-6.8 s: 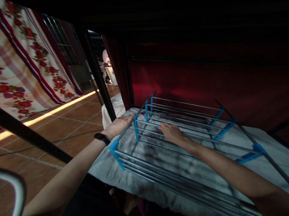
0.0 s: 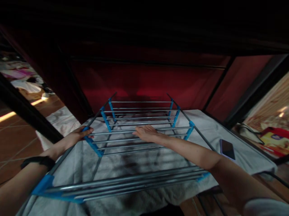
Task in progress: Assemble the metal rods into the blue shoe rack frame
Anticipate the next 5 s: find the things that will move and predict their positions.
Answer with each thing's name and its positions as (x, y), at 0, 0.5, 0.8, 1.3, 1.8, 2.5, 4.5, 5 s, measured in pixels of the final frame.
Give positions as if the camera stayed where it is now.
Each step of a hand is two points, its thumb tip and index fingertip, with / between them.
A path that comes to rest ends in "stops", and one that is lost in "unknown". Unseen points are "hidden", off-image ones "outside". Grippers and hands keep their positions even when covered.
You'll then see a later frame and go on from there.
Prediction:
right hand: (134, 134)/(137, 133) (133, 134)/(137, 134) (133, 134)/(137, 134) (132, 137)/(133, 132) (131, 136)/(133, 133) (132, 136)/(133, 134) (149, 153)/(148, 151) unknown

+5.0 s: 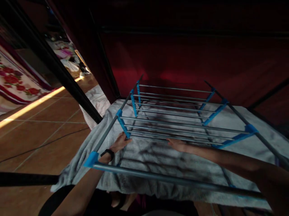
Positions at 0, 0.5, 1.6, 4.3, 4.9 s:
metal shoe rack with blue brackets: (167, 128) (170, 131) (170, 130) (172, 132) (171, 132)

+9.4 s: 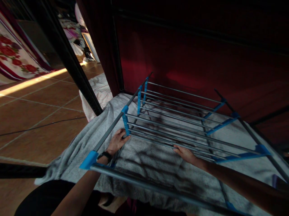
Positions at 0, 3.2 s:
left hand: (129, 136)/(129, 137) (168, 151)/(173, 147)
right hand: (175, 150)/(172, 148) (215, 159)/(213, 157)

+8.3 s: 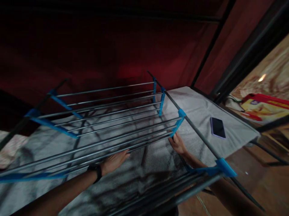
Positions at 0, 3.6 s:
metal shoe rack with blue brackets: (126, 135) (114, 165)
right hand: (169, 137)/(168, 134) (188, 178)/(187, 171)

